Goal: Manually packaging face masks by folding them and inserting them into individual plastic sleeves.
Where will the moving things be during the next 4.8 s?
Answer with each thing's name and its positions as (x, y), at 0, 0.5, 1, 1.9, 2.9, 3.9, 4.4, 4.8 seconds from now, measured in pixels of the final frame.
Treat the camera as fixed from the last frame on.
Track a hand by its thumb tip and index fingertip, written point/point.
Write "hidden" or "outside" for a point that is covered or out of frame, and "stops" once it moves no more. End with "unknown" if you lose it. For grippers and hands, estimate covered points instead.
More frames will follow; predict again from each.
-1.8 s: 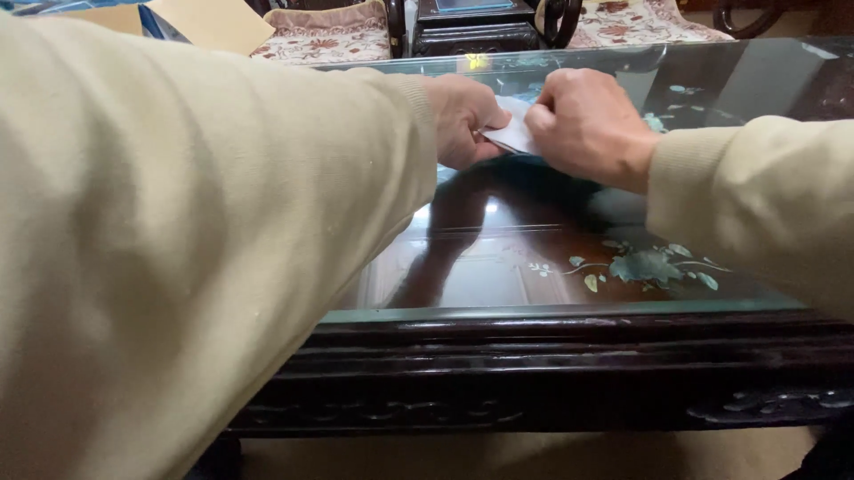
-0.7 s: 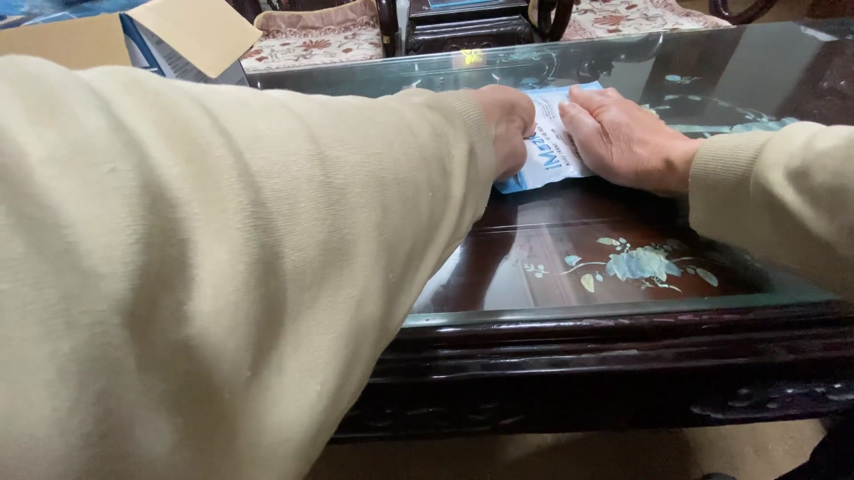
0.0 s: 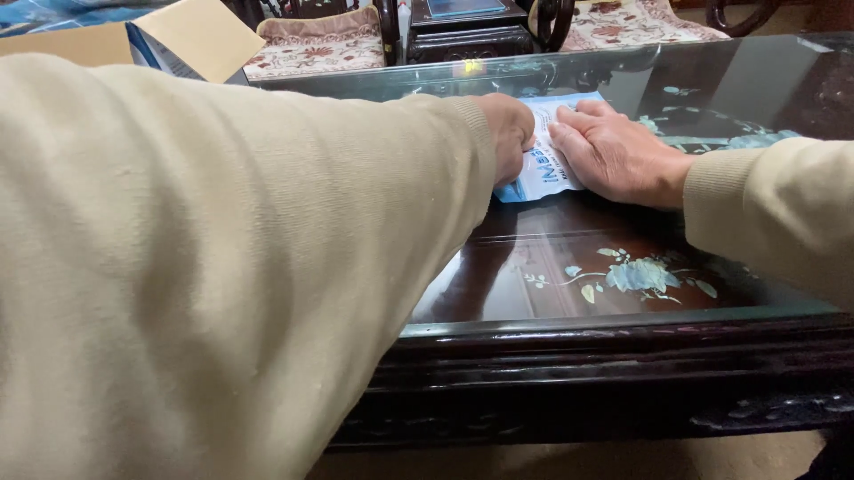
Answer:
blue and white plastic mask pouch: (556, 147) (558, 146) (543, 148) (682, 129) (684, 129) (679, 131) (663, 133) (663, 133)
white face mask: hidden hidden hidden hidden (206, 167) (255, 54) (460, 100) (467, 97)
left hand: (521, 164)/(504, 144) (508, 170)/(509, 140) (428, 155)/(430, 166) (423, 135)/(417, 132) (196, 178)/(167, 172) (232, 66)/(225, 65) (432, 125)/(423, 125) (438, 120)/(429, 122)
right hand: (551, 124)/(549, 147) (547, 125)/(560, 155) (534, 140)/(550, 163) (675, 118)/(692, 151) (676, 121)/(696, 155) (673, 120)/(689, 155) (664, 103)/(710, 87) (485, 94)/(481, 113)

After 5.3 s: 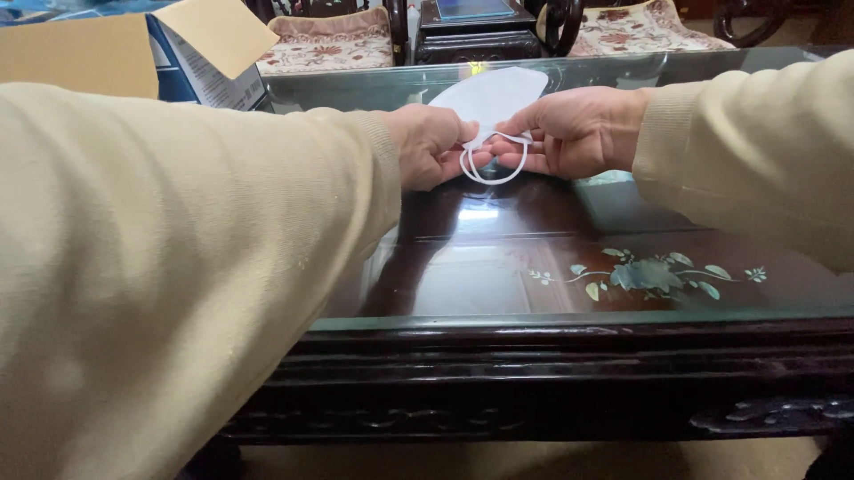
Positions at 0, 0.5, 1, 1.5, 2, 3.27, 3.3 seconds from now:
blue and white plastic mask pouch: (678, 138) (678, 138) (678, 138) (678, 138) (678, 135) (600, 139) (593, 138)
white face mask: (490, 101) (504, 104) (487, 132) (490, 138) (495, 142) (524, 137) (521, 139)
left hand: (479, 132)/(482, 139) (480, 143)/(487, 137) (440, 95)/(480, 115) (473, 133)/(472, 137) (479, 135)/(479, 137) (517, 132)/(515, 131) (514, 132)/(512, 130)
right hand: (497, 132)/(497, 135) (522, 129)/(504, 133) (505, 124)/(502, 128) (592, 100)/(613, 112) (636, 136)/(658, 149) (559, 113)/(558, 131) (550, 116)/(552, 134)

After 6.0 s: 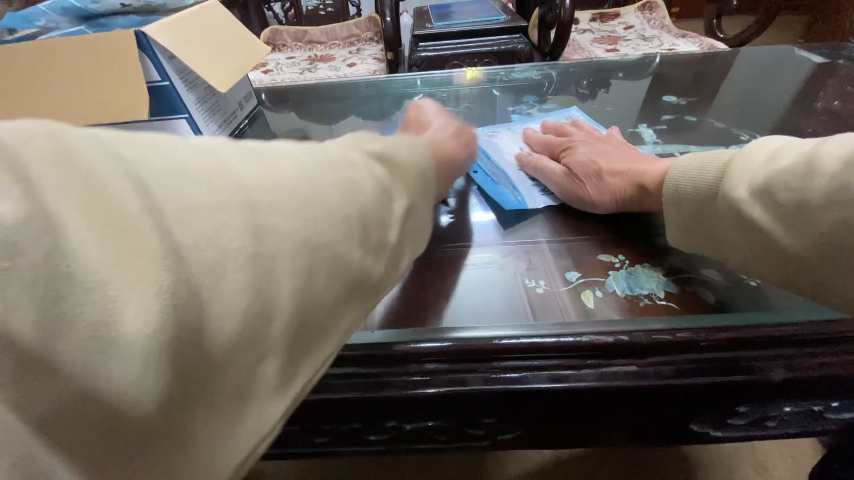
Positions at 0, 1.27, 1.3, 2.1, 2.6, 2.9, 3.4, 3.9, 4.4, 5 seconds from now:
blue and white plastic mask pouch: (536, 157) (675, 140) (674, 140) (668, 142) (662, 141) (646, 132) stops
white face mask: hidden (213, 176) (215, 175) (198, 89) (466, 125) (475, 116) (474, 119) (493, 114) (474, 136) (478, 142)
left hand: (458, 154)/(452, 154) (210, 161)/(177, 160) (209, 171)/(164, 169) (186, 99)/(173, 108) (429, 127)/(423, 123) (440, 128)/(431, 138) (464, 129)/(459, 147) (467, 142)/(478, 148) (424, 103)/(474, 126) (461, 140)/(470, 143)
right hand: (519, 151)/(517, 140) (651, 128)/(661, 147) (651, 128)/(658, 140) (650, 127)/(650, 134) (647, 130)/(669, 136) (624, 96)/(651, 80) (488, 141)/(492, 145) (499, 135)/(496, 139) (494, 137)/(491, 139) (617, 107)/(627, 87)

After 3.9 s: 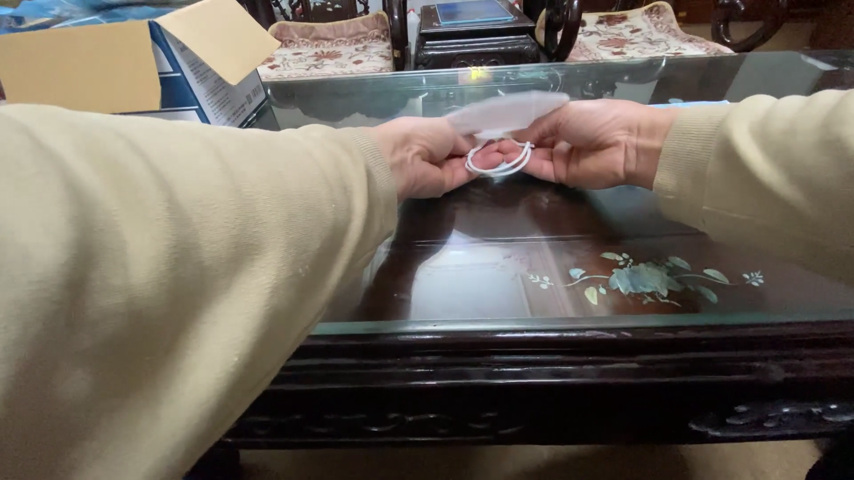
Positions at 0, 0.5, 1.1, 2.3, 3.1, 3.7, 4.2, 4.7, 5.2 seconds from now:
blue and white plastic mask pouch: (687, 105) (687, 105) (687, 105) (569, 151) (555, 155) (560, 153) (552, 153) (553, 156) (616, 143)
white face mask: (504, 113) (485, 135) (489, 140) (512, 145) hidden hidden hidden hidden hidden
left hand: (478, 140)/(488, 147) (436, 100)/(485, 125) (472, 139)/(481, 142) (503, 137)/(508, 135) (475, 161)/(505, 173) (500, 166)/(500, 169) (503, 186)/(505, 172) (434, 125)/(452, 141) (459, 149)/(459, 144)
right hand: (511, 134)/(507, 138) (506, 136)/(503, 138) (630, 109)/(640, 89) (542, 123)/(544, 142) (556, 117)/(563, 122) (558, 120)/(557, 118) (552, 122)/(564, 156) (536, 142)/(549, 154) (604, 131)/(620, 148)

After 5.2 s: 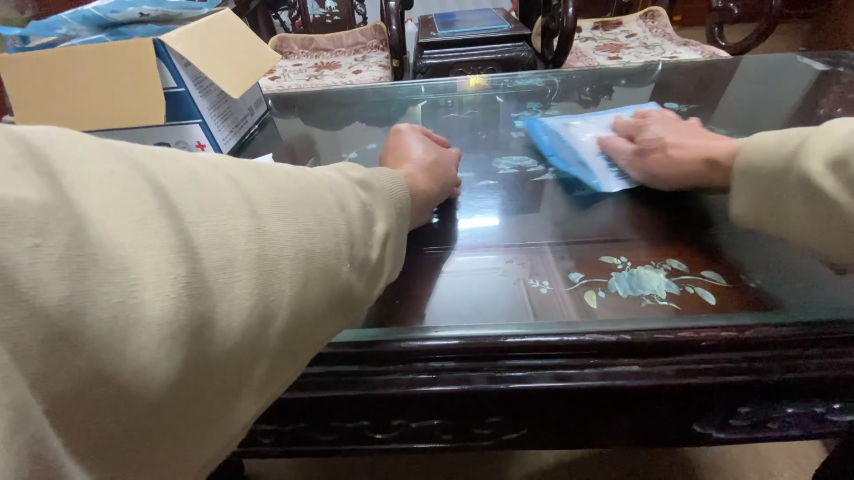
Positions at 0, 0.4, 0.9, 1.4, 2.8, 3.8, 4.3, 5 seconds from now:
blue and white plastic mask pouch: (603, 145) (673, 139) (674, 140) (674, 140) (672, 140) hidden hidden (660, 109)
white face mask: hidden hidden hidden (219, 180) (302, 27) (485, 130) (482, 125) (489, 123)
left hand: (453, 155)/(454, 149) (456, 157)/(455, 150) (434, 143)/(428, 142) (199, 159)/(172, 156) outside (455, 122)/(470, 138) (478, 145)/(476, 158) (468, 146)/(477, 152)
right hand: (596, 134)/(613, 151) (669, 126)/(692, 157) (671, 125)/(688, 157) (671, 126)/(688, 157) (670, 122)/(687, 159) (492, 129)/(494, 131) (499, 143)/(494, 145) (518, 140)/(502, 144)

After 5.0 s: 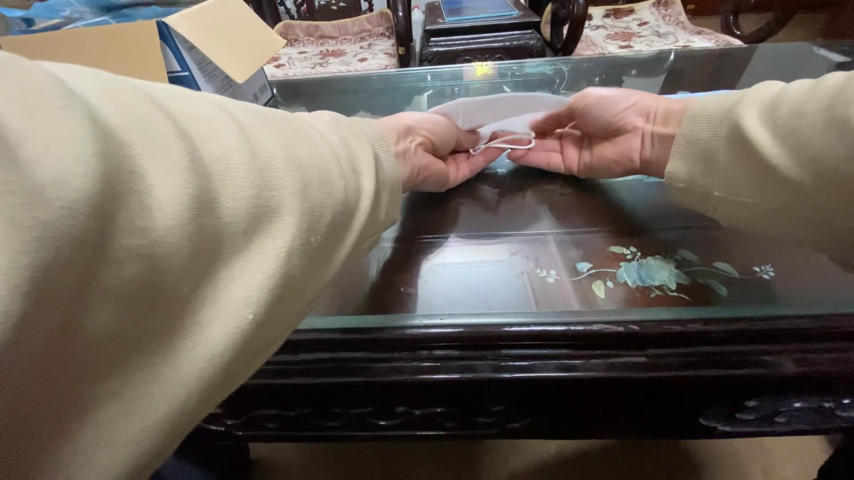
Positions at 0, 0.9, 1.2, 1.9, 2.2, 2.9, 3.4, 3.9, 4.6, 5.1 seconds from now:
blue and white plastic mask pouch: (683, 97) (683, 97) (669, 132) (584, 124) (569, 141) (546, 146) (552, 147) (551, 146) (554, 153) (550, 143)
white face mask: (502, 112) (502, 135) (502, 137) (535, 125) (514, 129) hidden hidden hidden hidden hidden
left hand: (480, 135)/(489, 142) (484, 131)/(478, 123) (485, 139)/(483, 130) (514, 119)/(521, 114) (507, 125)/(508, 116) (543, 93)/(552, 109) (474, 179)/(487, 173) (450, 145)/(478, 169) (463, 131)/(471, 155) (494, 177)/(511, 149)
right hand: (533, 129)/(515, 133) (582, 93)/(595, 94) (625, 128)/(665, 125) (583, 99)/(580, 120) (538, 112)/(541, 133) (547, 103)/(558, 90) (554, 102)/(564, 88) (553, 104)/(564, 132) (551, 111)/(557, 95) (543, 117)/(552, 142)

